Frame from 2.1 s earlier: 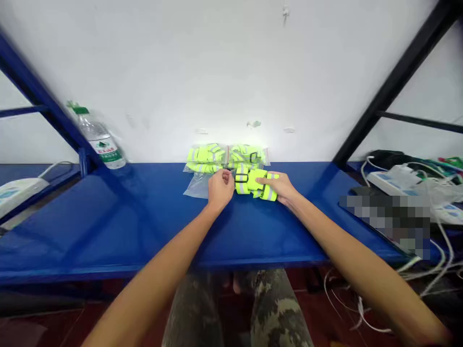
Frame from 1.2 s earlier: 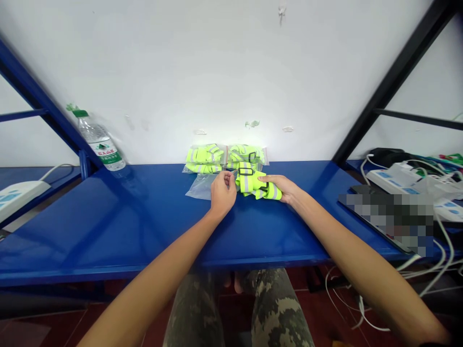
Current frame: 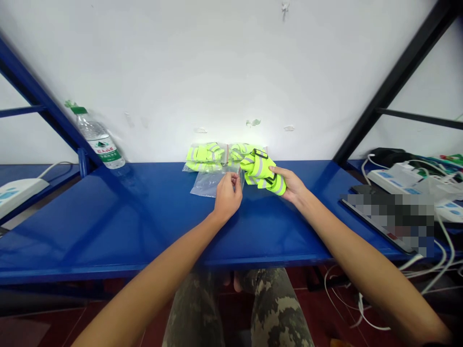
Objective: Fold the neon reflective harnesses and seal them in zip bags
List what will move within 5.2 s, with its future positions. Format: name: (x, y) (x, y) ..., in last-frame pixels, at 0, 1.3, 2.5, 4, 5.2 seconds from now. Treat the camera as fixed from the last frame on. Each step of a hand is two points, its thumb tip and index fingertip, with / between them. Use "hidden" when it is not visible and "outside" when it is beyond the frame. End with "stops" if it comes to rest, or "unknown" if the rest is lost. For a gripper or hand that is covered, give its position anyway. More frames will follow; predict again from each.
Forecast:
neon reflective harness: (263, 173) (256, 183) (266, 185) (257, 177) (260, 183)
clear zip bag: (214, 182) (210, 190) (219, 188) (197, 186) (197, 186)
left hand: (240, 179)/(240, 180) (245, 184)/(247, 184) (255, 187)/(254, 187) (243, 180)/(232, 157) (252, 178)/(244, 162)
right hand: (267, 169)/(263, 167) (252, 182)/(253, 174) (265, 189)/(257, 175) (259, 180)/(256, 175) (262, 186)/(264, 176)

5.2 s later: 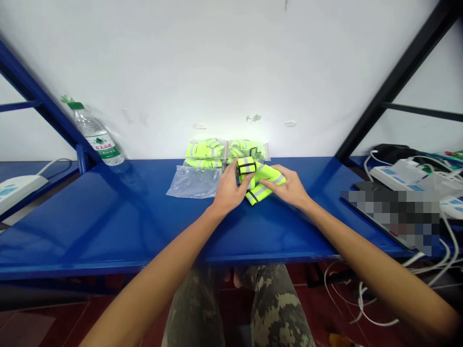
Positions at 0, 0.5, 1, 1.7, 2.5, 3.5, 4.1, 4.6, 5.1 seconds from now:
neon reflective harness: (260, 179) (263, 187) (263, 190) (264, 189) (254, 186) (254, 182) (252, 180) (255, 182) (256, 181)
clear zip bag: (195, 182) (195, 182) (195, 182) (195, 182) (195, 182) (195, 182) (195, 182) (190, 183) (204, 180)
left hand: (251, 174)/(243, 158) (256, 191)/(246, 168) (251, 199)/(255, 166) (249, 192)/(255, 172) (250, 196)/(252, 175) (254, 178)/(243, 168) (246, 164)/(239, 162) (221, 184)/(221, 168) (230, 174)/(228, 155)
right hand: (262, 182)/(264, 172) (263, 189)/(259, 179) (259, 188)/(255, 182) (255, 175)/(256, 175) (255, 200)/(254, 187) (250, 187)/(253, 176) (248, 184)/(252, 173) (253, 185)/(259, 176) (256, 184)/(258, 177)

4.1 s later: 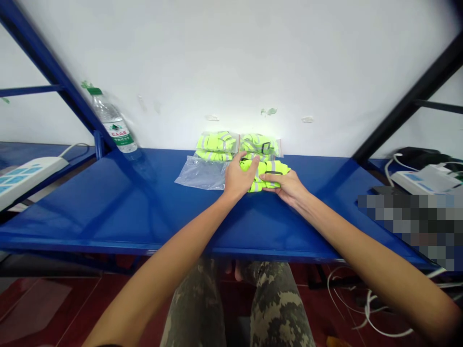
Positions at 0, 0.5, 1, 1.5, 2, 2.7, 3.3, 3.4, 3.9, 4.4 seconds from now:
neon reflective harness: (263, 174) (266, 177) (267, 176) (273, 172) (273, 175) (272, 176) (268, 173) (266, 172) (266, 174) (269, 169)
clear zip bag: (203, 173) (200, 173) (215, 170) (222, 167) (224, 166) (226, 172) (226, 172) (225, 170) (221, 178) (237, 163)
left hand: (258, 157)/(250, 155) (230, 177)/(231, 160) (240, 167)/(240, 147) (250, 176)/(258, 155) (255, 179)/(264, 162) (258, 182)/(269, 173) (257, 182)/(269, 171) (255, 181)/(267, 171) (252, 175)/(261, 171) (258, 178)/(265, 172)
right hand: (258, 179)/(263, 168) (264, 179)/(270, 171) (266, 179)/(269, 172) (270, 174)/(273, 169) (266, 176)/(273, 168) (264, 178)/(273, 171) (262, 176)/(270, 167) (261, 177)/(270, 168) (259, 180)/(264, 170) (266, 170)/(269, 164)

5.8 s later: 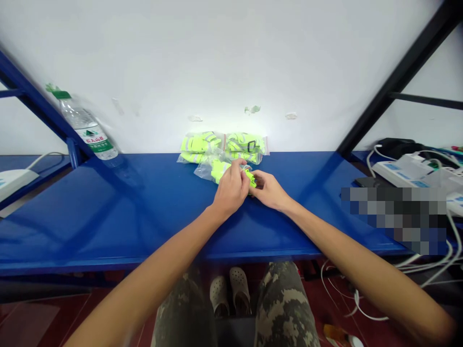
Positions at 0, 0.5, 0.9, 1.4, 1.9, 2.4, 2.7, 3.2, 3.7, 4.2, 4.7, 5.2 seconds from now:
neon reflective harness: (233, 174) (229, 175) (224, 177) (225, 179) (224, 180) (224, 179) (224, 179) (229, 179) (230, 176) (230, 175) (232, 172) (235, 168)
clear zip bag: (223, 172) (228, 175) (223, 177) (224, 179) (223, 180) (223, 180) (223, 180) (229, 180) (230, 177) (230, 175) (232, 172) (235, 168)
left hand: (244, 174)/(247, 164) (254, 182)/(259, 173) (252, 182)/(257, 173) (238, 165)/(239, 160) (247, 174)/(248, 167) (249, 176)/(243, 172) (249, 180)/(242, 172) (254, 179)/(250, 160) (253, 186)/(253, 160) (250, 188)/(254, 160) (248, 188)/(256, 158) (248, 187)/(263, 167)
right hand: (242, 187)/(245, 182) (246, 185)/(250, 179) (245, 188)/(245, 184) (242, 187)/(246, 182) (245, 186)/(248, 187) (251, 183)/(249, 190) (253, 182)/(247, 179) (255, 174)/(253, 175) (253, 172)/(255, 177) (252, 172)/(255, 177) (251, 172)/(254, 175) (258, 168)/(260, 170)

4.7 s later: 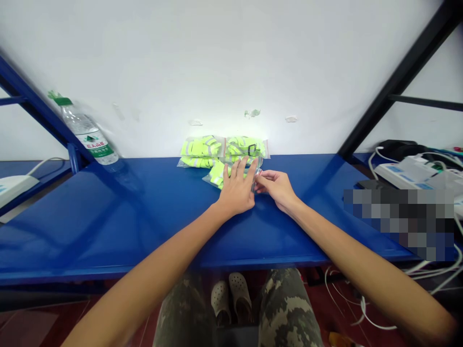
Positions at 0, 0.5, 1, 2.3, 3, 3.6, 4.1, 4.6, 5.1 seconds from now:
neon reflective harness: (231, 176) (235, 172) (237, 169) (236, 182) (237, 193) (237, 191) (237, 191) (235, 191) (233, 187)
clear zip bag: (231, 176) (235, 172) (239, 171) (237, 183) (238, 192) (237, 190) (236, 191) (234, 190) (232, 185)
left hand: (248, 192)/(256, 162) (248, 192)/(263, 171) (243, 186)/(248, 186) (251, 168)/(255, 154) (254, 168)/(253, 170) (249, 170)/(245, 175) (251, 171)/(246, 175) (252, 168)/(249, 173) (250, 164)/(250, 167)

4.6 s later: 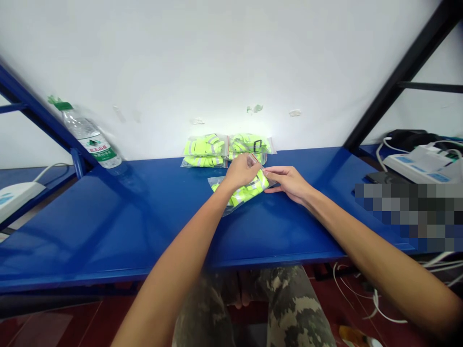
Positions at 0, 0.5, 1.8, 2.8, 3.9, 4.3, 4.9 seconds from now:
left hand: (258, 164)/(255, 170) (257, 161)/(256, 164) (255, 166)/(250, 170) (265, 171)/(261, 176) (264, 166)/(258, 166) (262, 169)/(259, 164) (266, 171)/(263, 161)
right hand: (262, 173)/(261, 172) (260, 171)/(261, 174) (265, 177)/(267, 174) (262, 175)/(264, 181) (263, 174)/(263, 177) (262, 175)/(266, 170) (262, 173)/(269, 166)

